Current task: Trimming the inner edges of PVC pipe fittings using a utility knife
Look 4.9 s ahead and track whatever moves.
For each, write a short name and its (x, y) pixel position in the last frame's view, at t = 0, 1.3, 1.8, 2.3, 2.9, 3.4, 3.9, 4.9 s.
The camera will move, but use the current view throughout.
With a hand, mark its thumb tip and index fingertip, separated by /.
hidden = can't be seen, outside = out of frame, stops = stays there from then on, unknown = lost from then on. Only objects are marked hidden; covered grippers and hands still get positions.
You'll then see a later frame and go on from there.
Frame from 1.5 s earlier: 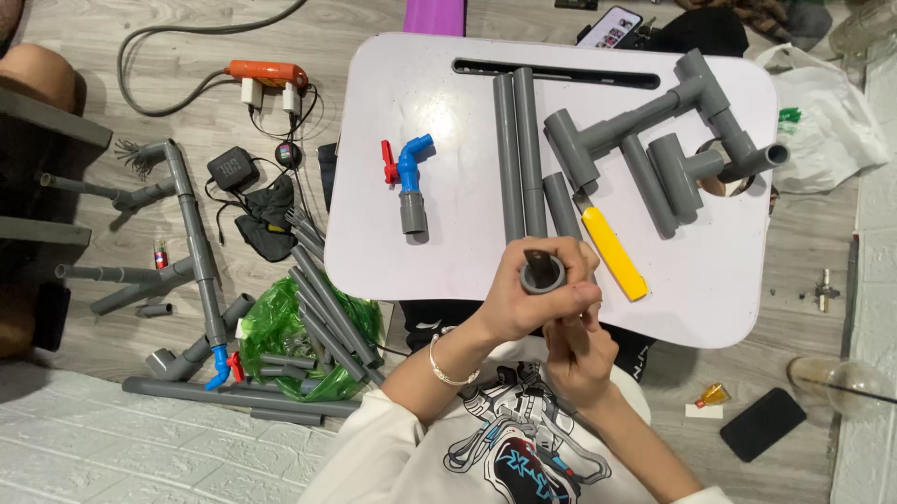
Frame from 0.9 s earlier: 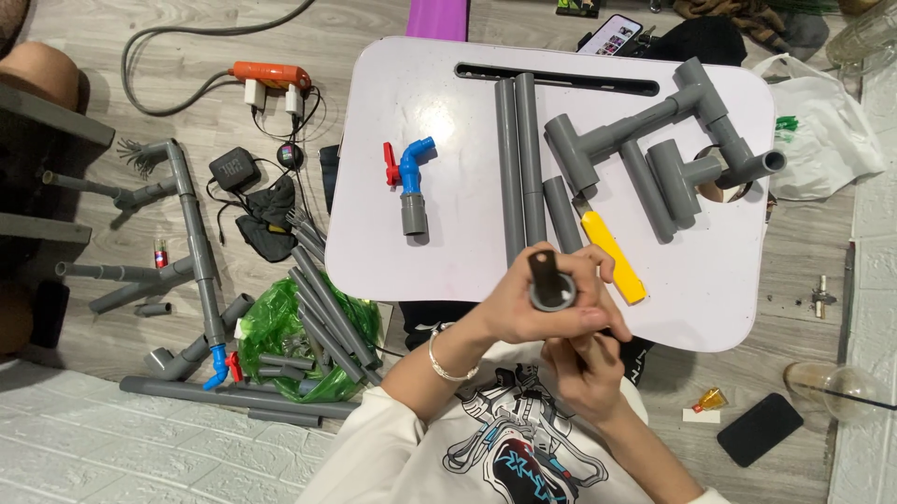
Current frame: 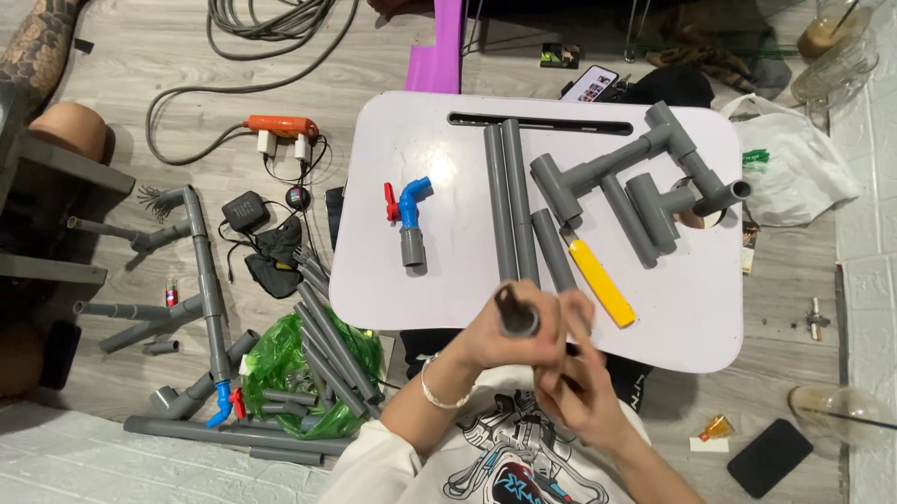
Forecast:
short grey PVC coupling: (519, 321) (634, 233) (614, 236) (623, 237) (625, 238) (626, 239) (625, 240) (607, 251)
dark hacksaw blade: (516, 312) (640, 280) (628, 278) (634, 283) (639, 284) (639, 278) (636, 281) (626, 288)
smartphone in a clear case: (335, 211) (333, 212) (331, 217) (222, 246) (345, 254) (486, 287) (503, 285) (491, 287)
left hand: (564, 354)/(546, 357) (354, 228)/(338, 219) (348, 224)/(333, 221) (231, 255)/(236, 245) (394, 298)/(359, 249) (497, 335)/(498, 288) (500, 322)/(506, 281) (484, 282)/(495, 284)
right hand: (543, 375)/(569, 306) (632, 282)/(649, 268) (613, 290)/(637, 257) (620, 289)/(642, 253) (625, 288)/(651, 250) (624, 289)/(641, 257) (622, 291)/(639, 259) (613, 301)/(630, 270)

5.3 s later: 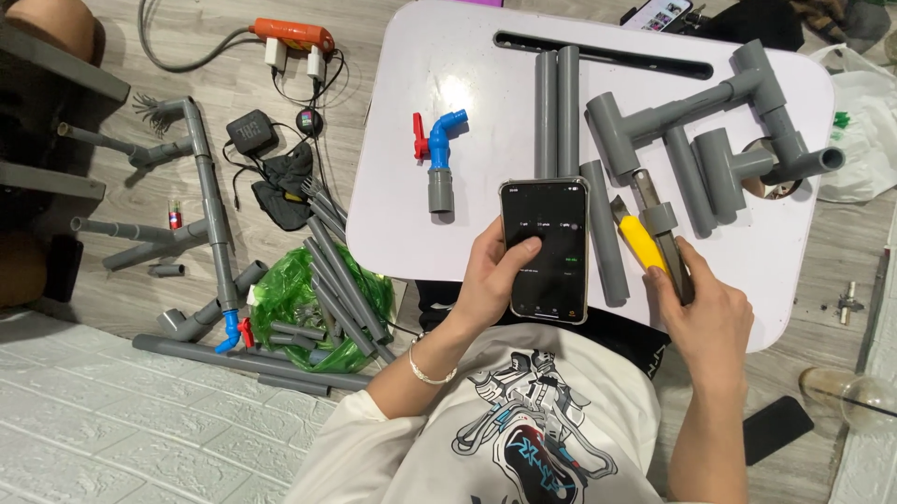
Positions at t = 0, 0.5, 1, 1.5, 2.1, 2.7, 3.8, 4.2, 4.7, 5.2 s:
smartphone in a clear case: (547, 251) (545, 260) (549, 260) (552, 262) (552, 264) (553, 268) (548, 263) (492, 246) (321, 228) (296, 216)
left hand: (535, 239)/(542, 230) (513, 223)/(508, 258) (544, 249)/(545, 230) (545, 261)/(547, 238) (546, 258)/(548, 235) (549, 268)/(551, 241) (559, 265)/(545, 216) (459, 232)/(444, 206) (309, 216)/(294, 181) (239, 199)/(265, 149)

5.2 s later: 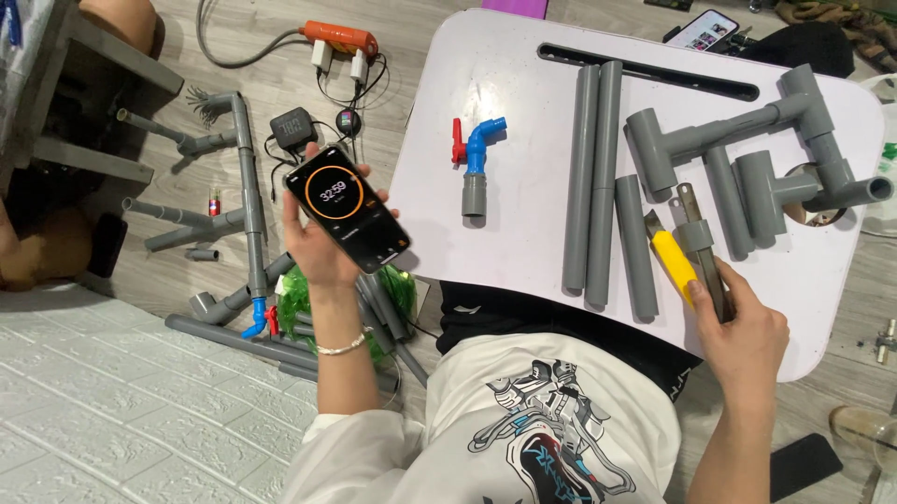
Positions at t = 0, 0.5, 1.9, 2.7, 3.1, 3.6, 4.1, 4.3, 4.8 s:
short grey PVC coupling: (694, 237) (699, 235) (702, 235) (718, 226) (636, 248) (641, 256) (634, 260) (635, 255) (628, 257)
dark hacksaw blade: (711, 279) (717, 276) (718, 274) (735, 270) (652, 286) (658, 283) (650, 283) stops
smartphone in a clear case: (348, 209) (344, 248) (385, 171) (397, 170) stops
left hand: (287, 191)/(315, 145) (280, 221)/(358, 194) (396, 153)/(373, 147) (303, 118)/(298, 104) (610, 270)/(609, 212) (636, 258)/(643, 237) (644, 270)/(650, 247) (641, 264)/(648, 243) (636, 266)/(645, 243)
right hand: (697, 285)/(716, 263) (704, 285)/(725, 266) (707, 285)/(726, 266) (728, 289)/(737, 266) (652, 305)/(654, 278) (662, 298)/(679, 271) (659, 301)/(666, 270) (656, 295)/(679, 269) (650, 300)/(663, 268)

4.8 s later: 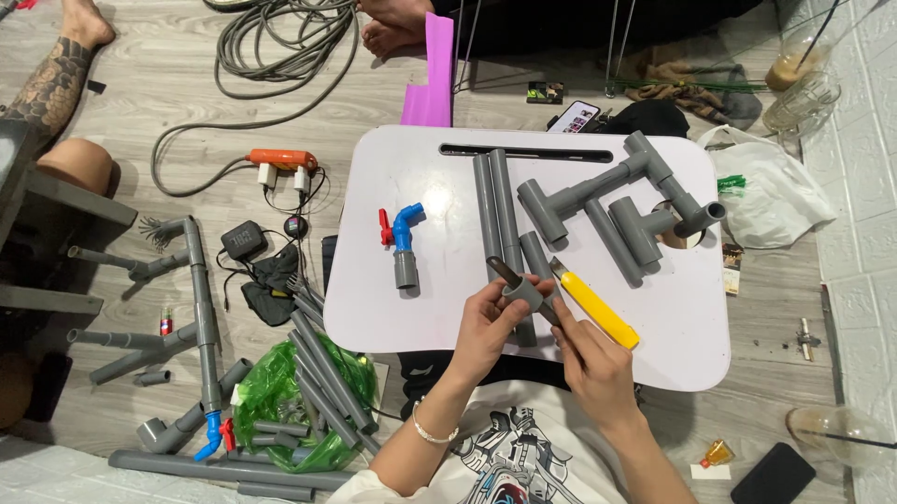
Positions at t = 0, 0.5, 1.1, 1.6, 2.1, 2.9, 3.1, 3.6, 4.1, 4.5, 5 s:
dark hacksaw blade: (549, 316) (546, 311) (554, 314) (538, 345) (540, 340) (543, 326) (543, 334) (536, 335) (541, 329) (541, 322) (547, 320)
left hand: (528, 301)/(536, 281) (524, 298)/(533, 280) (539, 303)/(541, 274) (519, 326)/(543, 304) (521, 319)/(534, 296) (531, 306)/(536, 286) (527, 309)/(536, 291) (514, 304)/(518, 286) (503, 306)/(509, 284) (497, 303)/(504, 283) (496, 299)/(504, 279)
right hand: (557, 331)/(556, 300) (558, 326)/(557, 300) (573, 324)/(560, 302) (546, 370)/(522, 352) (543, 354)/(535, 327) (543, 343)/(548, 312) (540, 353)/(538, 320) (530, 349)/(538, 313) (527, 352)/(536, 312) (569, 347)/(538, 313) (550, 338)/(541, 307)

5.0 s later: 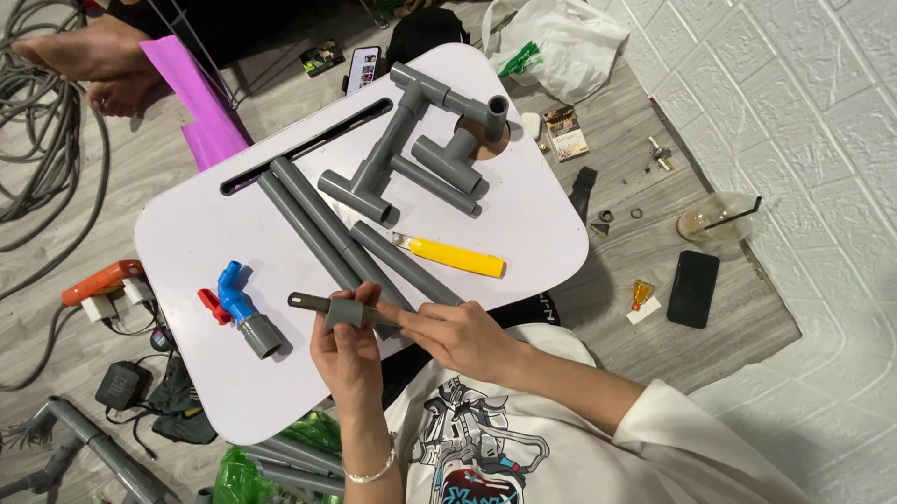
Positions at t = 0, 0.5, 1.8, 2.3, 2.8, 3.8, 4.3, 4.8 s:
short grey PVC coupling: (345, 314) (351, 322) (371, 296) (384, 278) (388, 245) (388, 229) stops
dark hacksaw blade: (385, 322) (388, 340) (413, 305) (419, 298) (418, 260) (425, 254) stops
yellow utility knife: (453, 256) (453, 256) (453, 256) (453, 256) (417, 248) (443, 235) stops
left hand: (340, 325)/(347, 293) (338, 341)/(356, 301) (337, 332)/(347, 303) (363, 306)/(361, 282) (357, 277)/(339, 246) outside (264, 401)/(211, 355) (238, 479)/(155, 375)
right hand: (408, 329)/(379, 310) (410, 355)/(381, 333) (420, 328)/(403, 299) (422, 325)/(402, 291) (426, 278)/(408, 247) unknown

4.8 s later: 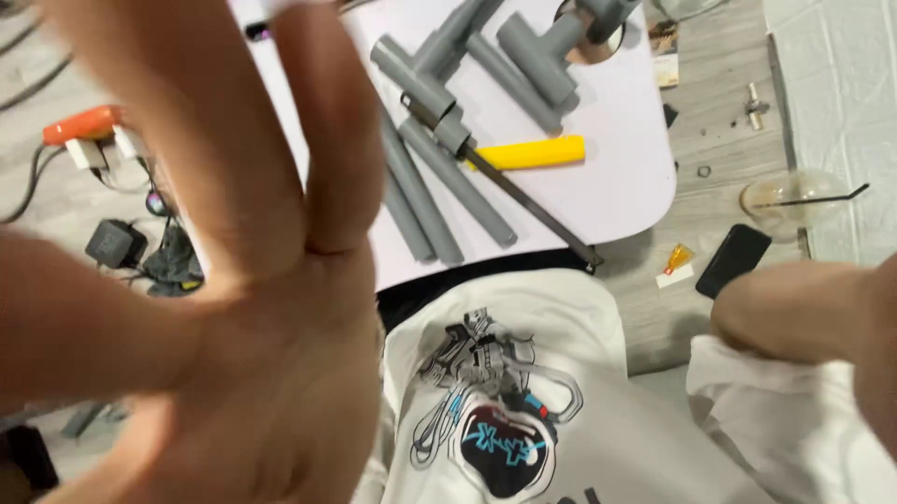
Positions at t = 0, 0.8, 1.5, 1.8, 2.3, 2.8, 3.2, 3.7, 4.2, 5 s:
short grey PVC coupling: (451, 134) (451, 134) (451, 134) (451, 134) (451, 134) (451, 134) (451, 134) (451, 134) (452, 135) (421, 176)
dark hacksaw blade: (505, 183) (505, 183) (505, 183) (505, 183) (505, 183) (505, 183) (488, 174) (486, 176) (497, 184) (492, 190)
small grey ring: (704, 172) (710, 174) (506, 186) (408, 214) (178, 241) (46, 341) outside hidden hidden hidden
left hand: (306, 424)/(217, 289) (429, 280)/(420, 230) (459, 227)/(461, 205) (389, 209)/(402, 204) (167, 253)/(183, 241) outside outside outside (340, 211)/(337, 195) (445, 198)/(437, 156)

